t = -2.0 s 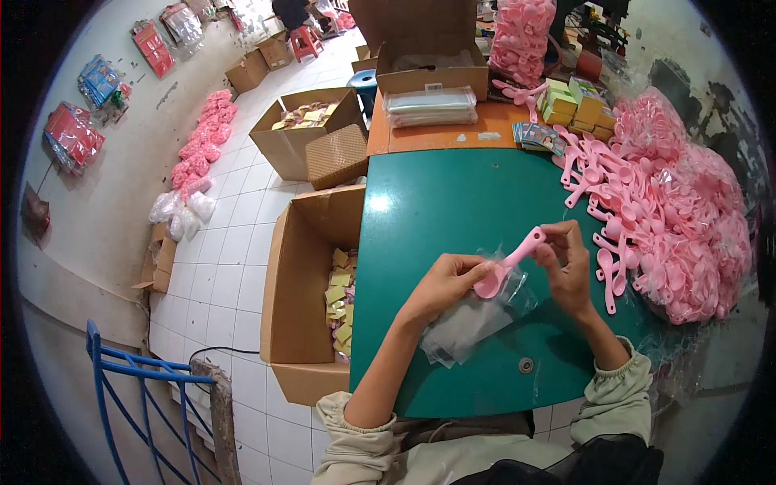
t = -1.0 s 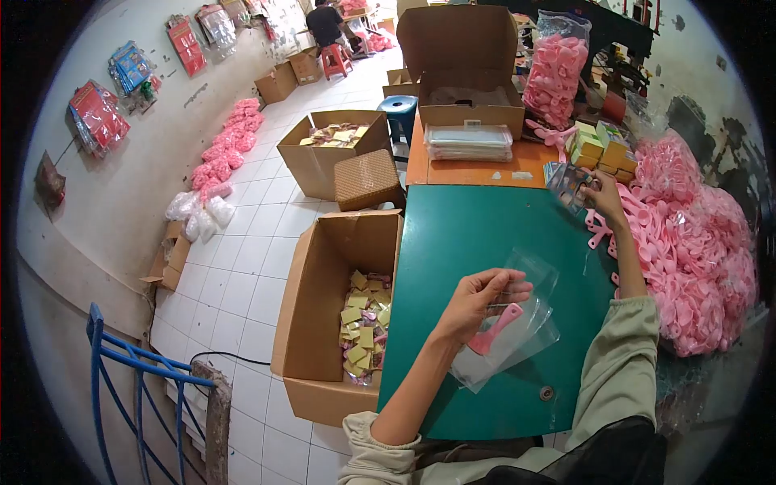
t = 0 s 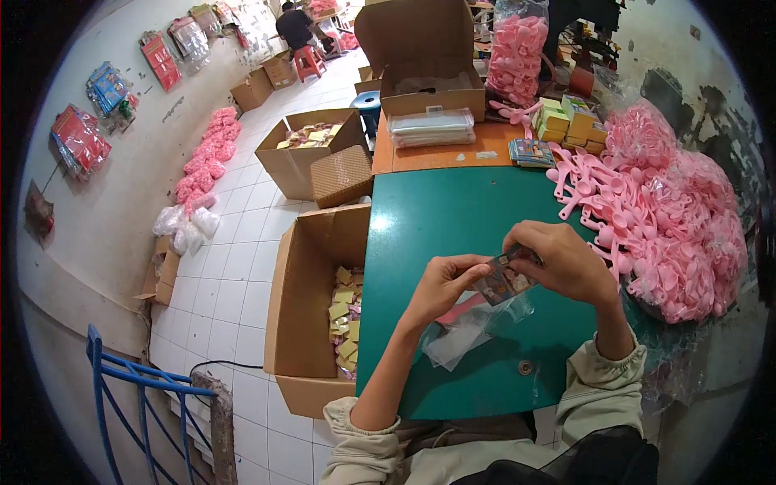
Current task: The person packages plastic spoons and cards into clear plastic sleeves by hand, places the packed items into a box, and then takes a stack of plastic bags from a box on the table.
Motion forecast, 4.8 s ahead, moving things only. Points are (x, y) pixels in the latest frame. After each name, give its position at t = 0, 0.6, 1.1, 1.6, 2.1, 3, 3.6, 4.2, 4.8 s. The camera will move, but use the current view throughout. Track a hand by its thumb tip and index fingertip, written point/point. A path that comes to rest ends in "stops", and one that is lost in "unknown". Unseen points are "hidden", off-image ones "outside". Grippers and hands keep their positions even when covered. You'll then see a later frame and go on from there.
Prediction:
pink plastic spoon: (460, 309) (478, 311) (491, 261) (475, 262) (475, 261) (473, 260) (474, 254) (481, 255) (480, 256)
clear plastic sleeve: (473, 301) (485, 299) (504, 248) (462, 245) (462, 246) (461, 246) (463, 242) (468, 240) (465, 235)
picture card with yellow back: (506, 276) (498, 289) (492, 243) (459, 231) stops
left hand: (486, 267)/(494, 262) (494, 274)/(485, 249) (466, 258)/(466, 236) (454, 254)/(445, 244) (453, 265)/(442, 248) (452, 271)/(437, 238) (454, 257)/(464, 254) (455, 271)/(454, 262) (456, 261)/(450, 260)
right hand: (517, 262)/(512, 249) (509, 286)/(518, 273) (522, 244)/(530, 243) (485, 280)/(477, 260) (466, 297)/(466, 282) (584, 264)/(586, 253) (524, 280)/(519, 245) (488, 267)/(492, 257) (486, 252)/(493, 252)

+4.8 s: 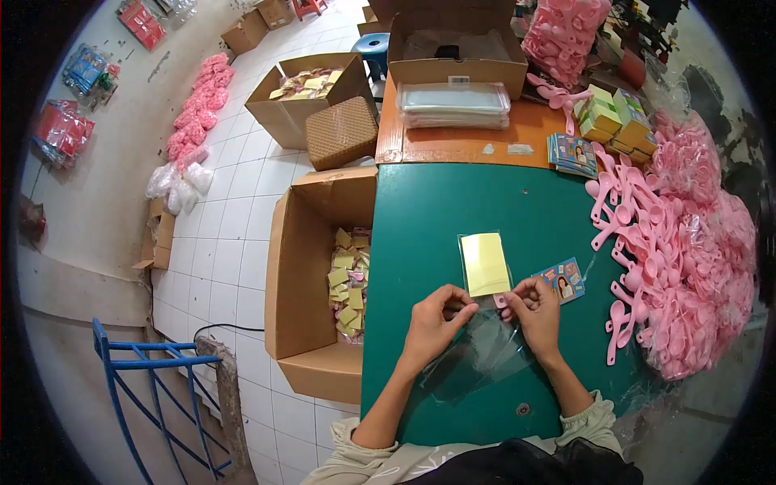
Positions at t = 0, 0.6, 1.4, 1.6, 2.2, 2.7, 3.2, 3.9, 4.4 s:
pink plastic spoon: hidden hidden hidden hidden (559, 266) (534, 284) (484, 309) (484, 307) (492, 318)
clear plastic sleeve: hidden hidden (502, 340) (486, 341) (476, 322) (501, 302) (508, 278) (512, 276) (513, 300)
left hand: (473, 305)/(465, 299) (471, 304)/(464, 278) (496, 328)/(491, 303) (492, 310)/(496, 296) (510, 289)/(505, 288) (519, 279)/(524, 275) (504, 255)/(521, 274) (504, 255)/(518, 270) (520, 275)/(529, 283)
right hand: (508, 293)/(515, 293) (506, 297)/(508, 272) (605, 246)/(597, 233) (604, 242)/(602, 233) (589, 254)/(605, 235) (558, 273)/(576, 244) (569, 295)/(565, 266) (577, 287)/(568, 262) (593, 281)/(592, 256)

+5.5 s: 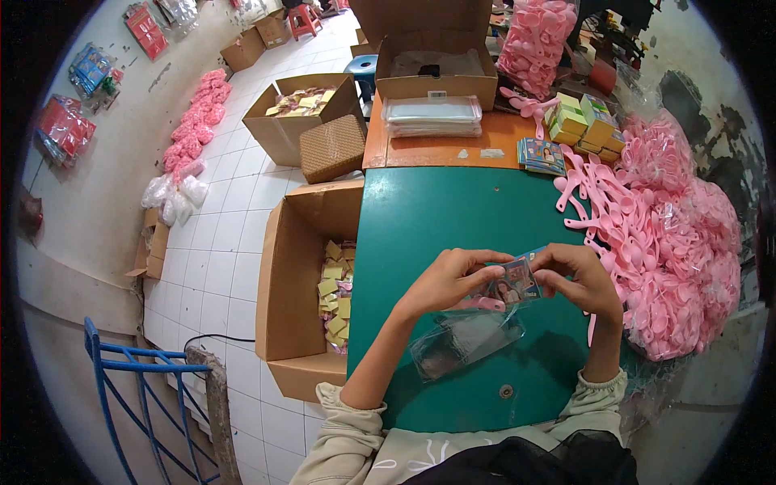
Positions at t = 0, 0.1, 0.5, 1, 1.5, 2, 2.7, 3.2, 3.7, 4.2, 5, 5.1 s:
pink plastic spoon: (474, 304) (473, 307) (467, 324) (485, 282) (496, 277) (474, 290) (471, 289) (469, 289) (470, 290) (468, 290) (474, 284) (475, 284)
clear plastic sleeve: (487, 293) (487, 296) (480, 309) (500, 272) (510, 270) (464, 270) (461, 265) (460, 271) (462, 271) (460, 272) (463, 262) (461, 261)
picture card with yellow back: (514, 280) (508, 286) (493, 294) (491, 267) (495, 264) (462, 256) stops
left hand: (501, 272)/(509, 260) (503, 275)/(508, 260) (507, 282)/(508, 247) (465, 281)/(471, 245) (456, 268)/(463, 228) (458, 305)/(441, 260) (443, 298)/(433, 260) (448, 298)/(434, 258) (444, 299)/(450, 284) (442, 296)/(455, 294) (444, 295)/(443, 286) (446, 295)/(444, 286)
right hand: (535, 279)/(538, 274) (529, 284)/(531, 280) (507, 294)/(510, 283) (519, 270)/(525, 260) (525, 270)/(521, 254) (474, 286)/(467, 262) (457, 326)/(457, 310) (463, 336)/(465, 325) (728, 274)/(728, 273) (489, 318)/(487, 291) (487, 294)/(487, 284) (486, 291)/(487, 285)

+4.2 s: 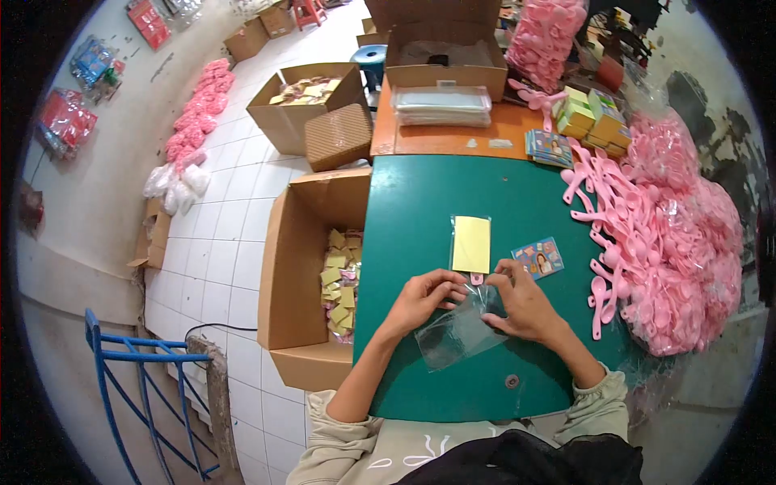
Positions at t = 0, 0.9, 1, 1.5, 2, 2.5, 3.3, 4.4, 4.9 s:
pink plastic spoon: (477, 278) (483, 272) (484, 272) (477, 276) (475, 277) (335, 241) hidden hidden hidden
clear plastic sleeve: (469, 259) (472, 250) (470, 248) (464, 250) (461, 251) (336, 237) hidden hidden hidden
picture card with yellow back: (470, 244) (471, 242) (469, 243) (464, 244) (461, 245) (336, 236) hidden hidden hidden
pink plastic spoon: hidden hidden hidden hidden hidden hidden hidden (527, 266) (527, 246)
left hand: (451, 283)/(463, 282) (453, 283)/(452, 273) (455, 282)/(453, 273) (455, 281)/(448, 277) (452, 278)/(445, 256) (406, 269)/(396, 251) (486, 286)/(484, 286) (480, 277)/(481, 271) (479, 278)/(482, 274)
right hand: (497, 306)/(496, 279) (495, 282)/(496, 273) (495, 280)/(496, 273) (489, 267)/(490, 266) (487, 268)/(485, 261) (584, 233)/(579, 215) (586, 234)/(578, 218) (543, 249)/(543, 236) (551, 231)/(554, 218)

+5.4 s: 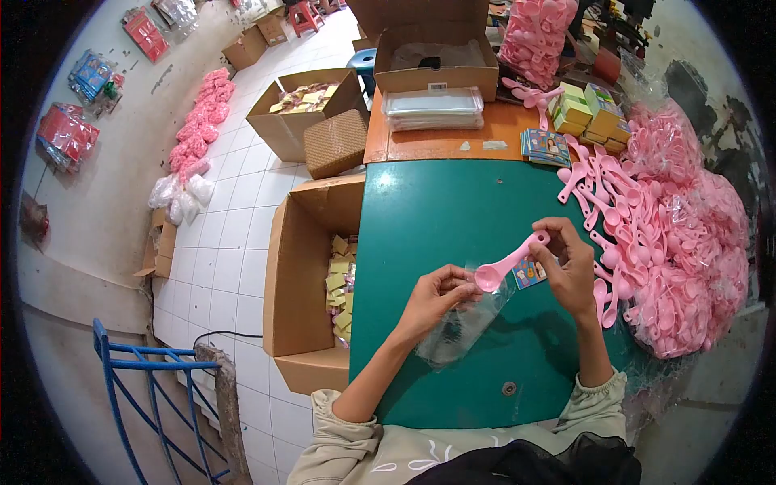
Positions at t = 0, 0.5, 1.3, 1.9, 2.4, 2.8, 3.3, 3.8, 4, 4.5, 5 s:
picture card with yellow back: (529, 272) (529, 272) (535, 266) (547, 247) (500, 277) (505, 281) (521, 264) (520, 300) (511, 316) (497, 305) (493, 288)
pink plastic spoon: (510, 261) (501, 276) (448, 313) (448, 313) (458, 319) (460, 323) (455, 323) (459, 329) (470, 333) (493, 322) (495, 302)
clear plastic sleeve: (461, 318) (465, 319) (460, 300) (460, 300) (464, 311) (466, 313) (465, 317) (470, 320) (481, 327) (502, 312) (502, 293)
left hand: (471, 283)/(474, 279) (476, 286)/(484, 279) (453, 268)/(473, 278) (454, 269)/(472, 279) (469, 280)/(484, 289) (471, 282)/(489, 293) (469, 284)/(485, 292) (477, 293)/(487, 301) (485, 308)/(494, 302) (466, 315)/(472, 280) (455, 298)/(454, 261)
right hand: (534, 244)/(537, 228) (520, 259)/(523, 241) (541, 266)/(534, 243) (559, 259)/(560, 242) (566, 276)/(551, 257) (718, 240)/(720, 225) (538, 264)/(534, 248) (538, 287)/(542, 274) (522, 311)/(531, 296) (521, 303)/(525, 297) (522, 290)/(525, 285)

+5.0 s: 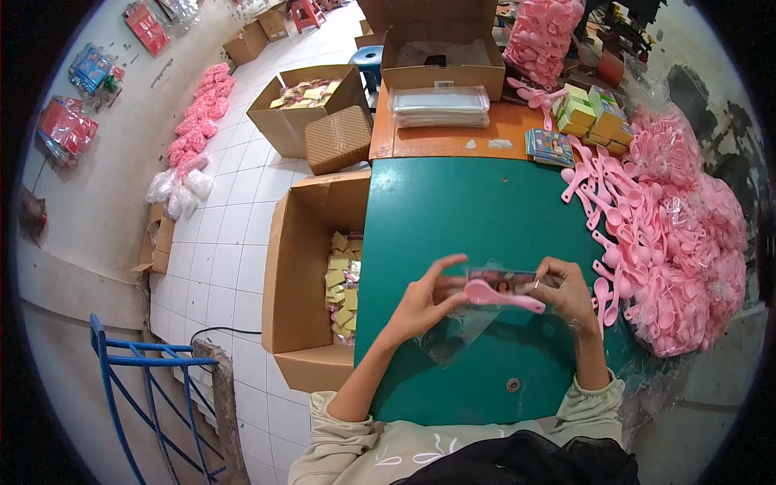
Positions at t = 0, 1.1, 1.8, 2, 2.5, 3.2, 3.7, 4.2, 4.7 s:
picture card with yellow back: (500, 285) (476, 264) (472, 267) (474, 265) (476, 271) (472, 272) (471, 273) (470, 276) (315, 249)
pink plastic spoon: (502, 298) (492, 296) (483, 302) (489, 298) (493, 304) (489, 306) (489, 307) (489, 309) (337, 267)
clear plastic sleeve: (509, 290) (478, 275) (472, 283) (476, 282) (480, 289) (472, 278) (472, 278) (470, 280) (317, 252)
left hand: (463, 294)/(462, 257) (468, 309)/(462, 270) (461, 308)/(472, 306) (462, 307)/(476, 305) (462, 322)/(466, 307) (466, 317)/(459, 308) (463, 312)/(454, 309) (463, 313)/(459, 293) (326, 280)/(312, 262)
right hand: (528, 287)/(531, 282) (473, 340)/(474, 330) (708, 296)/(713, 280) (549, 323)/(562, 291) (504, 316)/(503, 305) (497, 306)/(495, 306) (497, 299)/(505, 299) (495, 303)/(494, 284) (601, 325)/(612, 312)

